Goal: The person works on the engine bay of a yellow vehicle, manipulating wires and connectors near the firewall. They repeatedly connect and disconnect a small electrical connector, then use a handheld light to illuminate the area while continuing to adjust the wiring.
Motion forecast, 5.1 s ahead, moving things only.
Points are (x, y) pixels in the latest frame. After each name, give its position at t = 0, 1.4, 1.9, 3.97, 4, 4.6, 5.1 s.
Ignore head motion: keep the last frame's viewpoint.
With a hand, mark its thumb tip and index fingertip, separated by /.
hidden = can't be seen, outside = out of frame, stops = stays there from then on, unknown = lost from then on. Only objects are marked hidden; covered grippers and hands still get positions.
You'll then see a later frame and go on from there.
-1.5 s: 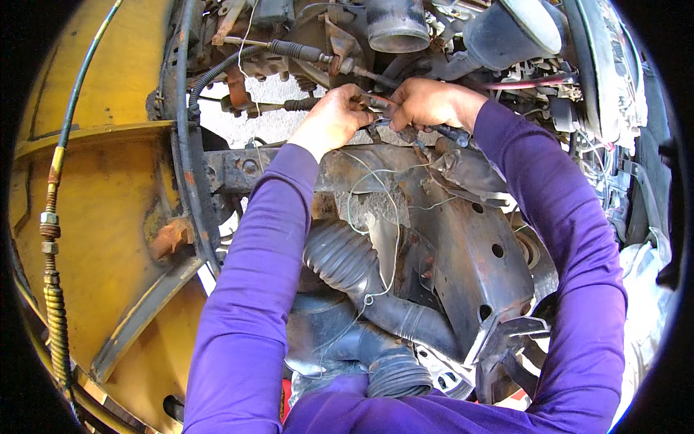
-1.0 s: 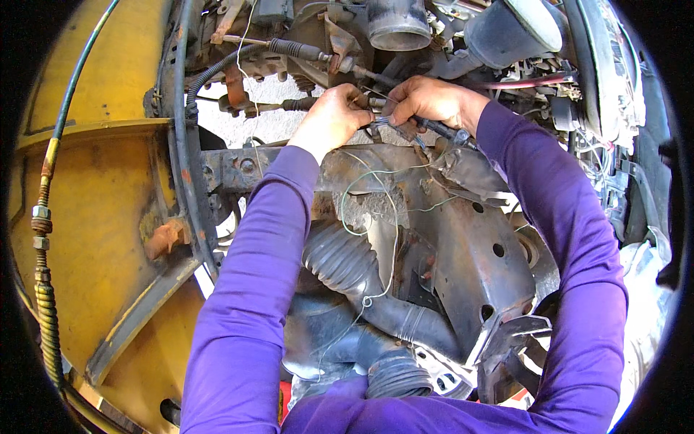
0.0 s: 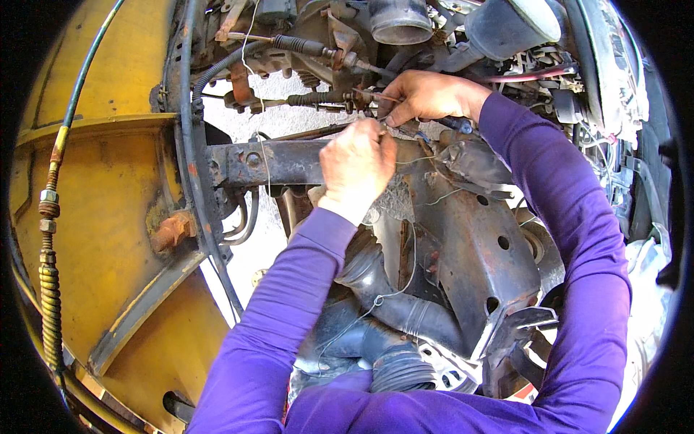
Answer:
left hand: (386, 136)/(376, 134) (376, 122)/(375, 117) (379, 116)/(379, 117) (372, 121)/(375, 135) (372, 122)/(374, 136) (372, 117)/(376, 132) (373, 116)/(377, 128)

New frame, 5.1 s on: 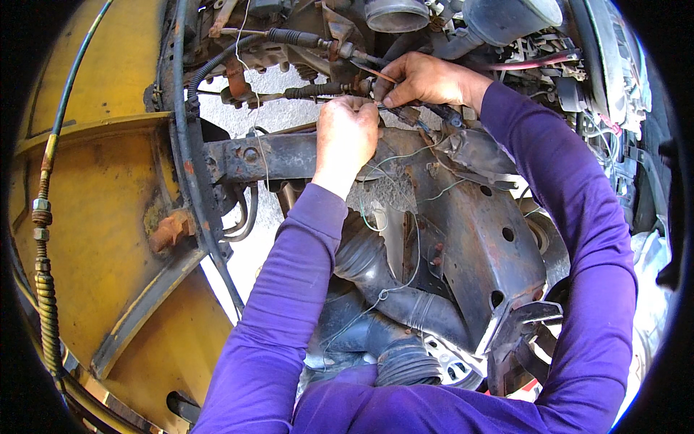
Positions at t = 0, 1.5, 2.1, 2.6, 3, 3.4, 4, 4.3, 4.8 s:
left hand: (370, 107)/(374, 118) (370, 110)/(368, 103) (371, 105)/(371, 111) (369, 111)/(368, 113) (367, 115)/(365, 119) (367, 115)/(368, 122) stops

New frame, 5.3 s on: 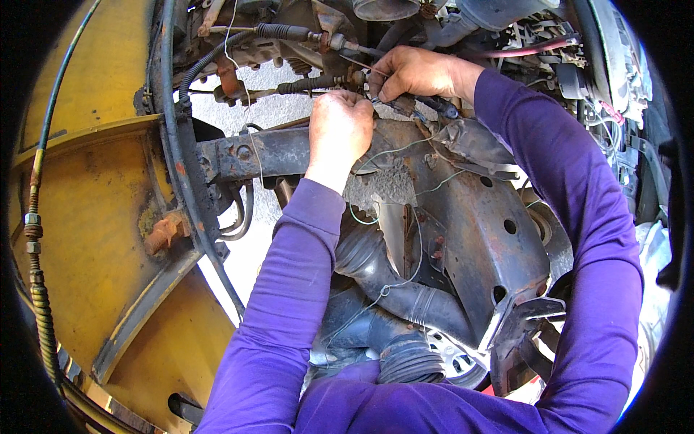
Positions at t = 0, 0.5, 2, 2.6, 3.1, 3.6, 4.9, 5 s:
left hand: (365, 107)/(366, 115) (362, 106)/(365, 115) (362, 97)/(356, 96) (368, 101)/(365, 103) stops

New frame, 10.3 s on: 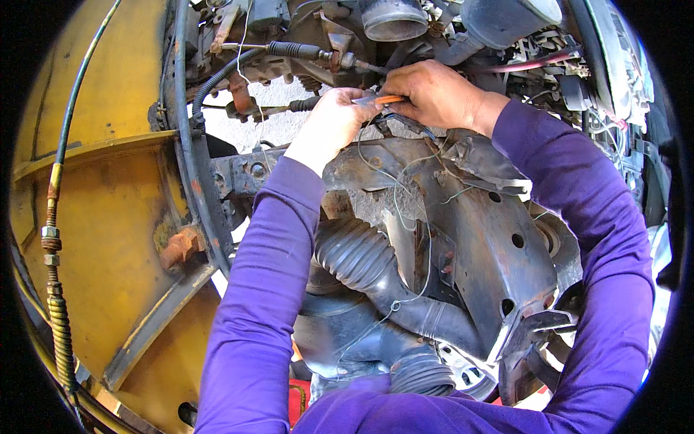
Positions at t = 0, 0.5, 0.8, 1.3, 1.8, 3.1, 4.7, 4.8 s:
thin orange-handled blade tool: (387, 100) (388, 93) (399, 85) (399, 92) (402, 87) (392, 75) (400, 106) (398, 92)
gray electrical connector with harness leads: (393, 115) (395, 114) (405, 117) stops
left hand: (381, 104)/(381, 107) (384, 105)/(384, 102) (387, 103)/(386, 103) (391, 106)/(394, 103) (390, 108)/(385, 84) (389, 112)/(354, 64) (386, 114)/(344, 66) (389, 112)/(344, 64)
right hand: (397, 110)/(390, 97) (393, 114)/(395, 102) (395, 105)/(392, 92) (401, 104)/(400, 92) (400, 97)/(395, 88) (392, 95)/(403, 105) (398, 112)/(391, 100) (397, 107)/(395, 100)

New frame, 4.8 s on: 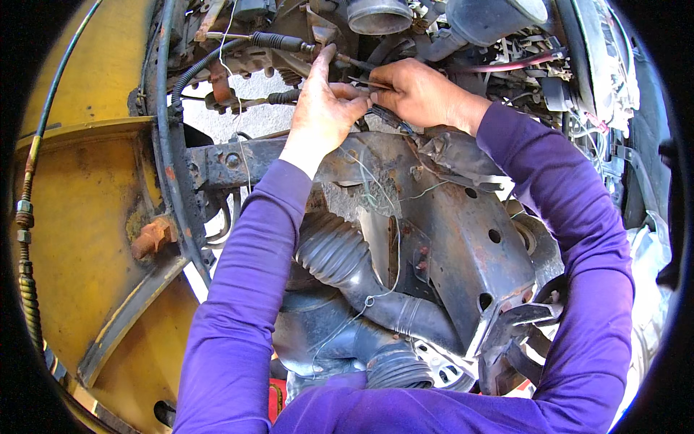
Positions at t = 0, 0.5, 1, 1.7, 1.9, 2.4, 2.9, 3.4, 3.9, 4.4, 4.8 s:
thin orange-handled blade tool: (380, 86) (412, 101) (421, 96) (411, 88) (409, 87) (412, 85) (409, 87) (411, 81) stops
gray electrical connector with harness leads: (386, 115) (388, 110) (395, 109) (392, 108) (393, 106) (396, 106) (394, 106) (393, 102) stops
thin green wire: (398, 220) (404, 220) (409, 219) (413, 209) (410, 210) (420, 209) stops
left hand: (369, 104)/(327, 56) (382, 120)/(380, 85) (390, 107)/(380, 103) (392, 93)/(371, 103) (391, 93)/(375, 101) (389, 97)/(387, 95) (385, 103)/(389, 93) (375, 105)/(383, 84) (364, 95)/(380, 79) (367, 95)/(381, 79) (363, 104)/(372, 96)
right hand: (378, 100)/(376, 93) (426, 128)/(426, 121) (418, 128)/(416, 117) (415, 120)/(419, 116) (414, 118)/(412, 114) (418, 122)/(417, 114) (416, 124)/(416, 118) (416, 112)/(425, 112) stops

